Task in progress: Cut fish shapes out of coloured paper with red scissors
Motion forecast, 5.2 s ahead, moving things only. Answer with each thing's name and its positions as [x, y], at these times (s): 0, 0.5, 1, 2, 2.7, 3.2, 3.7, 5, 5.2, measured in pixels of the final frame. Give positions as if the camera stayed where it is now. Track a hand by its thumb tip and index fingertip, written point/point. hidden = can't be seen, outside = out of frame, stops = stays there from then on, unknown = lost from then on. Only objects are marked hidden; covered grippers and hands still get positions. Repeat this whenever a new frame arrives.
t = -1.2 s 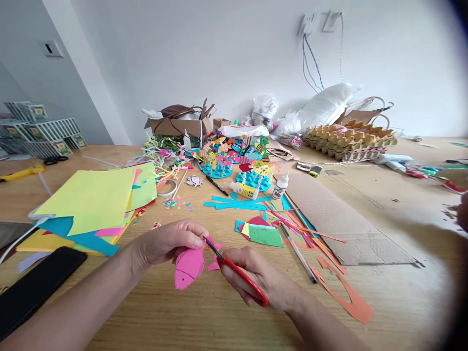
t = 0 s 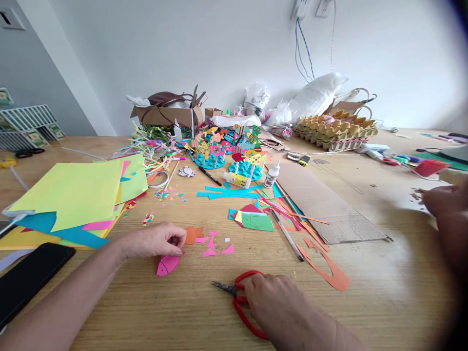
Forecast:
pink paper scraps: [215, 246] [215, 246] [201, 241] [203, 234] [200, 238] [193, 237] [193, 236] [199, 227] [210, 229]
right hand: [263, 299]/[254, 309] [231, 247]/[229, 249] [227, 246]/[223, 251] [220, 238]/[216, 240] [218, 237]/[214, 241] [208, 239]/[210, 240] [207, 237]/[208, 238] [211, 232]/[212, 232] [222, 227]/[221, 229]

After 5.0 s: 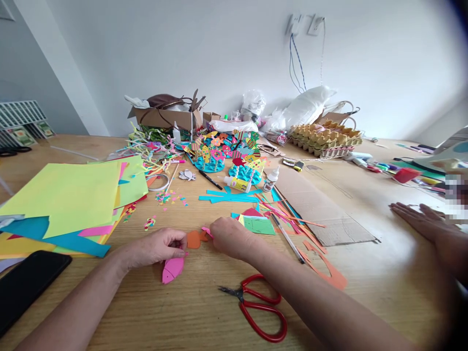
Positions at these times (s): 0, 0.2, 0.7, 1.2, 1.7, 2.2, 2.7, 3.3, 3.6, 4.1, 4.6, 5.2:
pink paper fish: [173, 269] [173, 269] [173, 269] [173, 269] [172, 268] [174, 266] [175, 249] [183, 240] [191, 244] [195, 250] [200, 234] [198, 241]
pink paper scraps: [207, 232] [219, 234] [215, 236] [244, 235] [321, 261] [326, 262] stops
left hand: [189, 255]/[179, 255] [189, 255]/[179, 255] [190, 254]/[179, 256] [188, 254]/[178, 255] [187, 254]/[177, 256] [188, 252]/[178, 253] [186, 231]/[177, 236] [190, 224]/[187, 222] [196, 230]/[195, 218] [203, 246]/[203, 216] [190, 233]/[195, 236] [191, 233]/[194, 234]
right hand: [215, 236]/[215, 236] [226, 232]/[224, 234] [226, 239]/[224, 240] [247, 237]/[245, 241] [335, 265]/[335, 278] [258, 251]/[254, 255] [236, 244]/[234, 247] [319, 258]/[314, 267] [231, 242]/[225, 241] [205, 233]/[206, 239] [213, 234]/[211, 242] [273, 234]/[264, 229]

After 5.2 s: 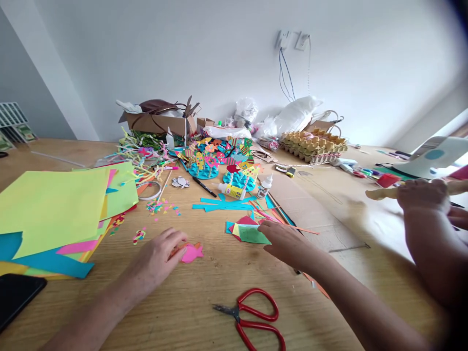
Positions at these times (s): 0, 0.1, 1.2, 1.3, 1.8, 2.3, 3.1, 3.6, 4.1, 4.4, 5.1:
red-handled scissors: [250, 317] [250, 317] [250, 317] [250, 317] [250, 317] [243, 315] [239, 227] [228, 225] [228, 231] [226, 235] [226, 240]
green paper with fish outline: [252, 234] [251, 234] [248, 232] [247, 232] [217, 260] [194, 229] [198, 223] [193, 229] [191, 237] [190, 239] [186, 239]
left hand: [184, 246]/[187, 246] [186, 248]/[192, 252] [185, 246]/[193, 250] [186, 246]/[193, 251] [199, 239]/[214, 248] [201, 232]/[200, 229] [206, 227]/[200, 239] [207, 234]/[201, 248] [210, 243]/[204, 256] [210, 245]/[202, 254] [208, 239]/[198, 257]
right hand: [268, 243]/[259, 238] [272, 242]/[261, 241] [263, 236]/[260, 239] [263, 234]/[260, 238] [231, 259]/[216, 251] [254, 324]/[253, 319] [221, 232]/[228, 233] [210, 233]/[222, 227] [209, 239]/[220, 234] [207, 241]/[219, 237] [208, 243]/[217, 240]

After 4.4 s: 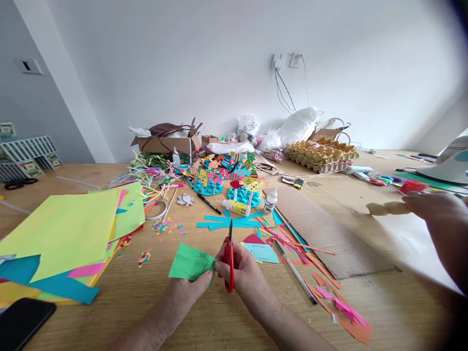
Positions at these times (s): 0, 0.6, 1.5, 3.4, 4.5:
red-handled scissors: [229, 258] [228, 264] [224, 278] [219, 289] [218, 291]
green paper with fish outline: [192, 263] [187, 263] [175, 258] stops
left hand: [213, 269]/[206, 279] [210, 263]/[201, 283] [197, 253]/[192, 277] [198, 253]/[194, 272] [198, 255]/[203, 264]
right hand: [208, 265]/[222, 260] [209, 268]/[219, 264] [206, 266]/[216, 285] [199, 279]/[211, 298] [201, 277]/[206, 297]

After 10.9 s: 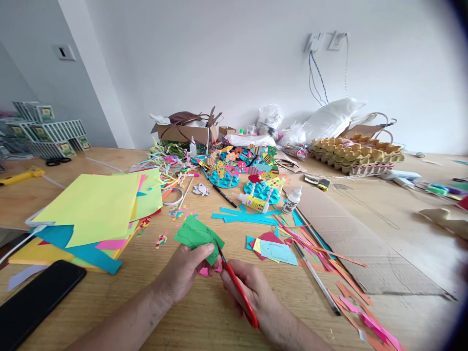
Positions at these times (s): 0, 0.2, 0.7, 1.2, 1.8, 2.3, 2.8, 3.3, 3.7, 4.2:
left hand: [215, 245]/[214, 255] [214, 245]/[213, 257] [215, 244]/[213, 253] [212, 240]/[211, 244] [214, 243]/[211, 247] [213, 242]/[209, 249] [214, 243]/[209, 250] [214, 243]/[209, 249] [213, 241]/[208, 249] [215, 242]/[209, 253]

